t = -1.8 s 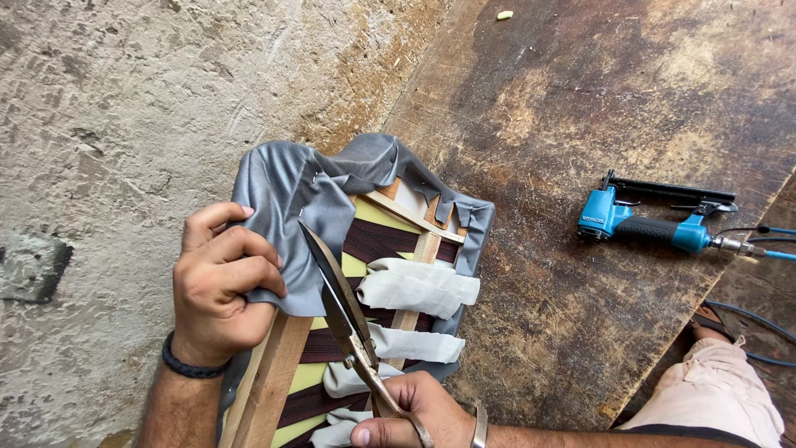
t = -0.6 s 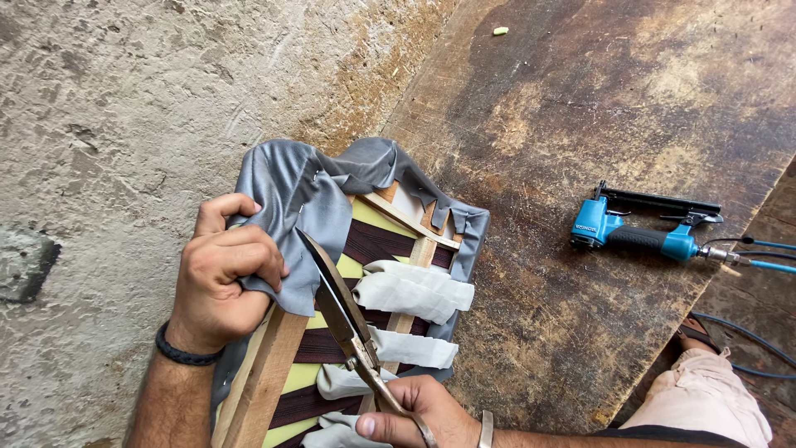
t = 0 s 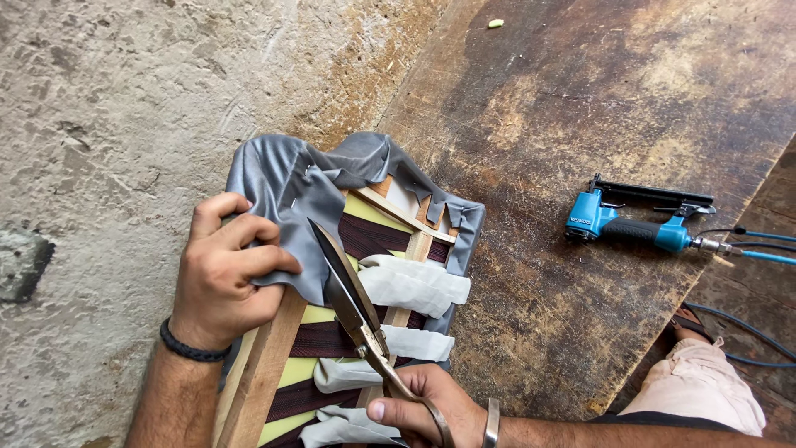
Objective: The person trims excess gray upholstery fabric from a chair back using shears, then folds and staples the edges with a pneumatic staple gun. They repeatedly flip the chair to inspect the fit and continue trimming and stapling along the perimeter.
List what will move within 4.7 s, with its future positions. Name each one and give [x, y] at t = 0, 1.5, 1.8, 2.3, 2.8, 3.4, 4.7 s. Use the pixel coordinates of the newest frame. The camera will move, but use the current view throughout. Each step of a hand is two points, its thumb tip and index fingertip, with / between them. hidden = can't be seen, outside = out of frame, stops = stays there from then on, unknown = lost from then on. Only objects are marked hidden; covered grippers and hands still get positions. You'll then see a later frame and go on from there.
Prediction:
gray upholstered chair back: [342, 311] [345, 309] [346, 305] [343, 301] [341, 304] [347, 286] [323, 213]
large metal shears: [369, 339] [360, 330] [362, 331] [364, 332] [342, 322] [387, 301] [505, 111]
left hand: [272, 268]/[293, 264] [262, 273]/[284, 274] [256, 272]/[276, 270] [231, 272]/[252, 259] [251, 287]/[266, 279] [288, 250]/[257, 217] [322, 175]/[308, 157]
right hand: [375, 408]/[399, 421] [370, 394]/[382, 409] [370, 409]/[382, 414] [379, 395]/[390, 410] [357, 395]/[369, 414] [404, 372]/[420, 386] [338, 185]/[291, 162]

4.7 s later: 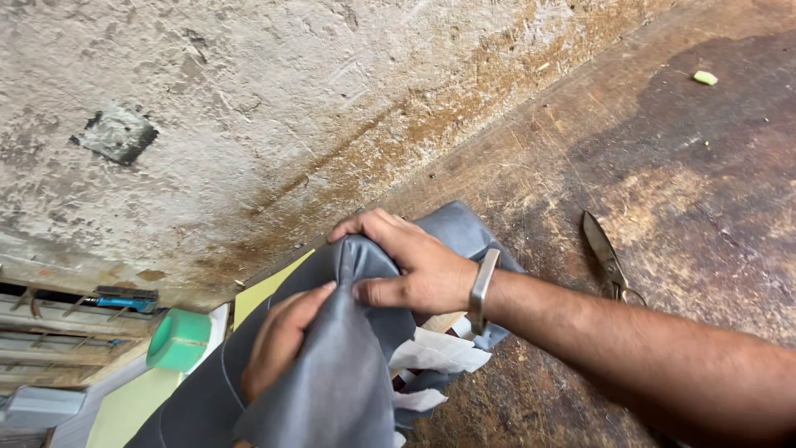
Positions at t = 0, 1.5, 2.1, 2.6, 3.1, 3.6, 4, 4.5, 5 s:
gray upholstered chair back: [323, 355] [338, 349] [344, 349] [328, 363] [330, 358] [332, 352] [332, 354] [306, 382] [303, 384]
left hand: [344, 311]/[338, 287] [338, 215]/[364, 215] [357, 282]/[369, 265] [367, 292]/[368, 267] [378, 280]/[374, 267] [380, 294]/[388, 258] [385, 288]/[372, 218] [399, 276]/[337, 191] [400, 279]/[342, 190]
right hand: [365, 298]/[333, 239] [396, 289]/[418, 308] [376, 309]/[421, 328] [353, 310]/[407, 320] [386, 293]/[407, 310] [387, 333]/[430, 339] [399, 305]/[417, 305] [487, 305]/[497, 302] [650, 408]/[681, 386]

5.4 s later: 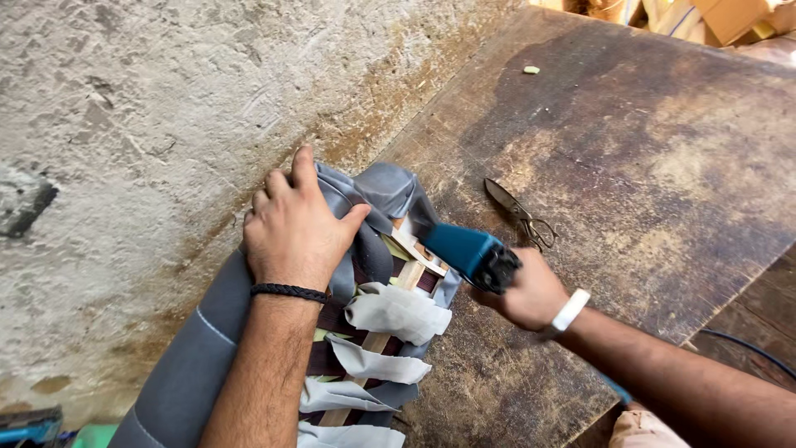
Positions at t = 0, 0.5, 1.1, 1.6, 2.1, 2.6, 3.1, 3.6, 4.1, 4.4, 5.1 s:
gray upholstered chair back: [311, 342] [295, 346] [286, 348] [297, 344] [389, 361] [482, 375] [443, 358] [443, 384] [441, 384] [446, 381] [422, 373]
blue pneumatic staple gun: [475, 259] [421, 236] [395, 272] [417, 265] [665, 200] [712, 210] stops
left hand: [365, 214]/[300, 148] [359, 235]/[299, 152] [275, 184]/[263, 139] [273, 183]/[262, 145] [493, 294]/[388, 221] [691, 316]/[683, 301] [593, 365]/[531, 301] [620, 333]/[594, 305] [589, 301]/[574, 289] [585, 414]/[546, 388] outside
right hand: [478, 298]/[485, 286] [418, 271]/[409, 229] [400, 309]/[411, 299] [434, 305]/[433, 284] [660, 214]/[640, 181] [578, 263]/[568, 282] [628, 326]/[595, 291] [616, 333]/[603, 319] [617, 330]/[607, 324] [663, 375]/[656, 375] [516, 401]/[486, 388]

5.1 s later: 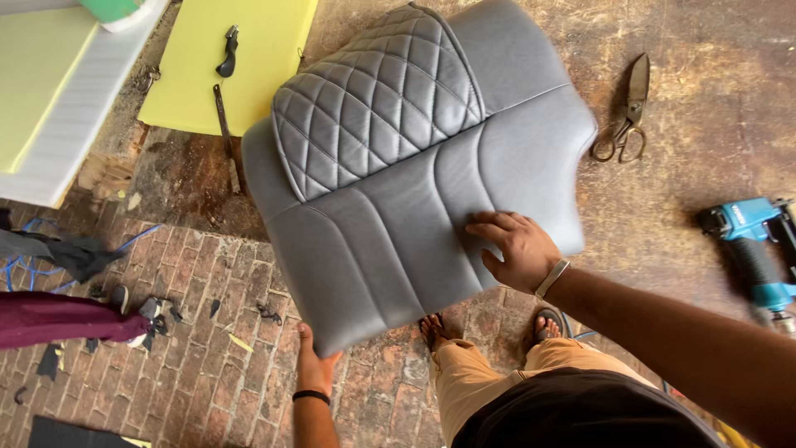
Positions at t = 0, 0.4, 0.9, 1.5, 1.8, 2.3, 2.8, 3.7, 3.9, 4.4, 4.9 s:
gray upholstered chair back: [417, 172] [399, 167] [377, 159] [377, 159] [377, 159] [376, 167] [384, 171] [366, 166] [385, 163] stops
left hand: [300, 319]/[318, 319] [271, 287]/[277, 290] [337, 185]/[331, 159] [337, 172]/[335, 152] [334, 191]/[317, 149] [279, 139]/[253, 134] [258, 86]/[255, 97] [386, 93]/[371, 62] [388, 96]/[372, 63] [359, 135]/[347, 97] [365, 203]/[349, 164]
right hand: [483, 254]/[469, 227] [427, 256]/[421, 216] [354, 196]/[354, 154] [356, 182]/[357, 149] [368, 186]/[366, 145] [410, 112]/[435, 78] [403, 25]/[411, 29] [416, 43]/[430, 28] [435, 130]/[453, 90] [447, 118]/[456, 83] [419, 155]/[432, 119]

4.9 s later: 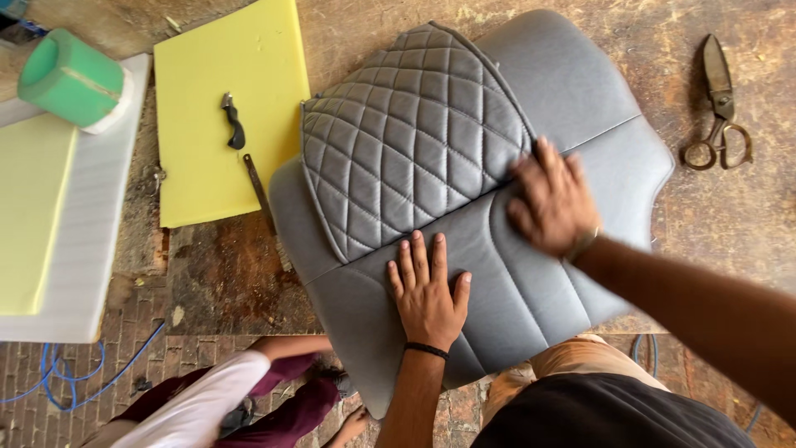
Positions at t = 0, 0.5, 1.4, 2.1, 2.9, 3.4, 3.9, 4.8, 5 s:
left hand: [467, 272]/[437, 234] [445, 238]/[438, 214] [444, 234]/[438, 212] [537, 246]/[488, 227] [542, 288]/[514, 251] [436, 315]/[398, 286] [402, 323]/[362, 300] [305, 336]/[337, 292] [348, 333]/[345, 310]
right hand: [512, 202]/[517, 157] [467, 242]/[458, 208] [475, 251]/[466, 208] [628, 332]/[579, 294] [641, 336]/[580, 287] [605, 269]/[649, 236] [607, 262]/[639, 257] [616, 253]/[655, 251] [617, 254]/[651, 255]

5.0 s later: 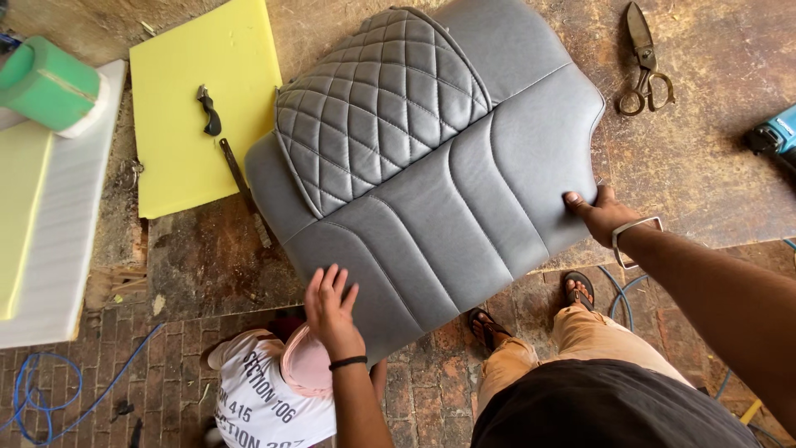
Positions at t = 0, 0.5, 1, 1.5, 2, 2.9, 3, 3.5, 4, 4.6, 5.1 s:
gray upholstered chair back: [425, 168] [425, 179] [386, 181] [328, 144] [334, 146] [378, 79] [377, 66] [383, 64] [343, 105] [352, 94] [351, 90]
large metal shears: [645, 60] [645, 60] [645, 60] [645, 60] [645, 60] [645, 60] [628, 62] [605, 64] [603, 91] [492, 77] [490, 69]
left hand: [323, 288]/[320, 274] [328, 340]/[342, 329] [300, 334]/[318, 322] [276, 350]/[279, 337] [226, 243]/[208, 243] outside outside outside outside outside outside
right hand: [564, 194]/[594, 196] [569, 196]/[602, 191] [661, 59]/[623, 75] outside outside [612, 60]/[612, 46] [626, 105]/[634, 83] [606, 102]/[636, 80] [588, 116]/[576, 143] [497, 154]/[498, 169] [494, 148]/[496, 159]

